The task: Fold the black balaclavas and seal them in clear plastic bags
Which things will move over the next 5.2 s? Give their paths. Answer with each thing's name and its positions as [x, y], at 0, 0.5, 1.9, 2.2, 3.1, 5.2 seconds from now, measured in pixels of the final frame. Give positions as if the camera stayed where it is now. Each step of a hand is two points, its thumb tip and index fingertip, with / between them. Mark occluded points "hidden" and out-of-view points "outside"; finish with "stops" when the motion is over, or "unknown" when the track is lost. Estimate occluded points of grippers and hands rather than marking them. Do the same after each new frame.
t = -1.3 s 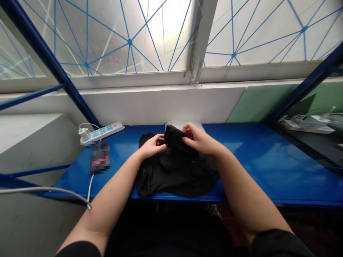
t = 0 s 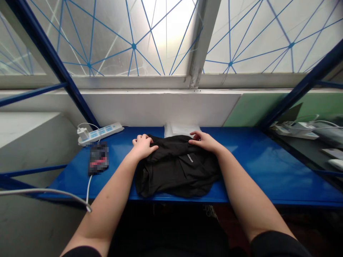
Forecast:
left hand: [157, 146]/[153, 144] [154, 134]/[152, 135] [172, 160]/[173, 146] [173, 160]/[173, 143] [171, 161]/[171, 142] [188, 136]/[187, 127]
right hand: [189, 142]/[190, 137] [207, 137]/[206, 138] [176, 142]/[176, 144] [173, 151]/[174, 149] [139, 138]/[141, 136] [176, 128]/[176, 125]

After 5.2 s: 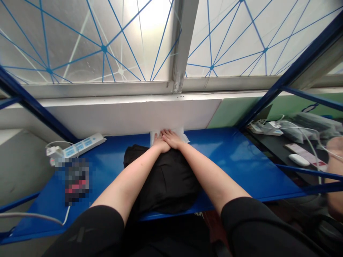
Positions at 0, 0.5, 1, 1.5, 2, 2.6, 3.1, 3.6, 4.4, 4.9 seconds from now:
black balaclava: [165, 175] [165, 175] [165, 175] [165, 175] [165, 175] [164, 177] [176, 186] [197, 181] [209, 166] [208, 162]
stack of black balaclavas: [165, 182] [165, 182] [165, 182] [165, 182] [165, 182] [166, 183] [179, 190] [198, 184] [210, 169] [208, 167]
left hand: [173, 142]/[172, 132] [172, 140]/[168, 132] [160, 142]/[155, 134] [157, 144]/[154, 134] [158, 144]/[156, 137] [157, 145]/[156, 137] [161, 149]/[156, 137] stops
right hand: [162, 136]/[161, 131] [173, 137]/[179, 130] [171, 136]/[180, 130] [164, 137]/[175, 131] [164, 135]/[174, 131] [144, 159]/[154, 146] [156, 173]/[163, 157] [178, 175]/[178, 158] [196, 165]/[188, 153] [195, 158]/[191, 148]

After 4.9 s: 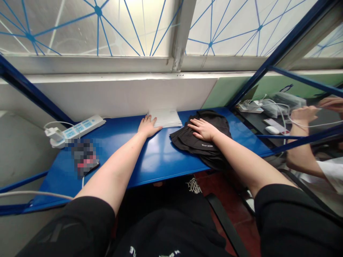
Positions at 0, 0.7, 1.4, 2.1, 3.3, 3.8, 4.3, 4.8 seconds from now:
black balaclava: [205, 136] [200, 128] [189, 131] stops
stack of black balaclavas: [204, 139] [200, 131] [190, 134] stops
stack of clear plastic bags: [165, 119] [166, 119] [156, 123] [152, 124] stops
left hand: [162, 127]/[156, 118] [160, 128]/[154, 119] [148, 131]/[142, 125] [144, 131]/[141, 124] [137, 130]/[137, 127] [136, 132]/[137, 130] [135, 132]/[135, 128] [139, 136]/[137, 130]
right hand: [193, 133]/[189, 125] [185, 122]/[188, 115] [173, 129]/[174, 120] [159, 120]/[163, 105] [178, 113]/[174, 121] [173, 119]/[172, 126] [168, 119]/[170, 127] [167, 124]/[170, 130]

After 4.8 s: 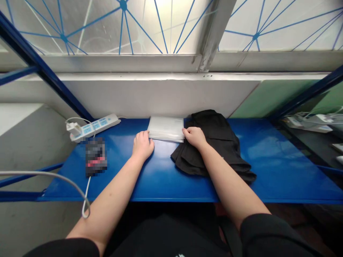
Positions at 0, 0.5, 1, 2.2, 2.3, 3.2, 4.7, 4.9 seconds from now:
black balaclava: [210, 142] [210, 142] [211, 142] [219, 143] [219, 144] [171, 147] [165, 143] [164, 142]
stack of black balaclavas: [211, 146] [211, 146] [212, 145] [223, 148] stops
stack of clear plastic bags: [166, 128] [166, 130] [165, 133] [159, 129] stops
left hand: [150, 140]/[149, 133] [151, 137]/[150, 130] [162, 139]/[161, 128] [156, 134]/[159, 129] [157, 134]/[159, 129] [160, 138]/[159, 125] [191, 168]/[190, 154] [190, 162]/[185, 160]
right hand: [183, 130]/[186, 138] [182, 128]/[186, 137] [185, 127]/[192, 124] [196, 130]/[202, 131] [197, 128]/[201, 130] [184, 123]/[185, 123] [171, 137]/[169, 133] [176, 133]/[173, 128]

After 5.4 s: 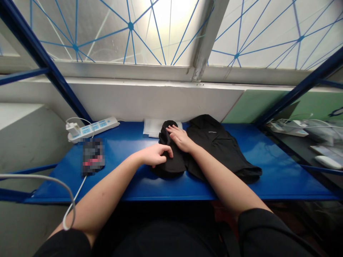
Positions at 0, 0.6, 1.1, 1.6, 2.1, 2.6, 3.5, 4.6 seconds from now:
black balaclava: [171, 150] [168, 151] [172, 148] [164, 147] [165, 148] [164, 144] [163, 137] [163, 139]
left hand: [164, 161]/[173, 160] [163, 141]/[161, 143] [164, 136]/[157, 130] [163, 138]/[162, 133] [162, 138]/[161, 133] [164, 136]/[164, 131] [162, 139]/[161, 131] [165, 139]/[163, 130]
right hand: [171, 134]/[167, 128] [170, 134]/[175, 128] [172, 134]/[171, 129] [168, 139]/[168, 138] [171, 138]/[172, 136] [173, 132]/[169, 128] [172, 142]/[167, 130] [162, 154]/[163, 131]

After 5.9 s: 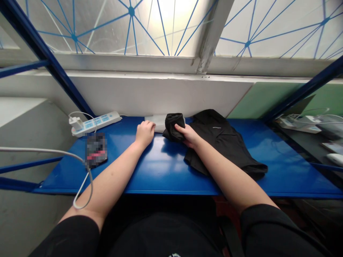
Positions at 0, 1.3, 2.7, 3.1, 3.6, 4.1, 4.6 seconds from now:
black balaclava: [175, 126] [175, 136] hidden hidden hidden hidden hidden
clear plastic bag: [162, 123] [165, 118] [166, 128] [164, 139] [162, 144] stops
left hand: [155, 127]/[157, 128] [163, 130]/[166, 129] [173, 141]/[172, 143] [175, 139]/[174, 138] [172, 140]/[170, 130] [172, 140]/[174, 132] [172, 141]/[174, 132]
right hand: [174, 126]/[171, 126] [173, 131]/[169, 131] [168, 129]/[168, 128] [165, 134]/[163, 134] [176, 131]/[174, 132] [173, 132]/[172, 129] [176, 133]/[173, 131]

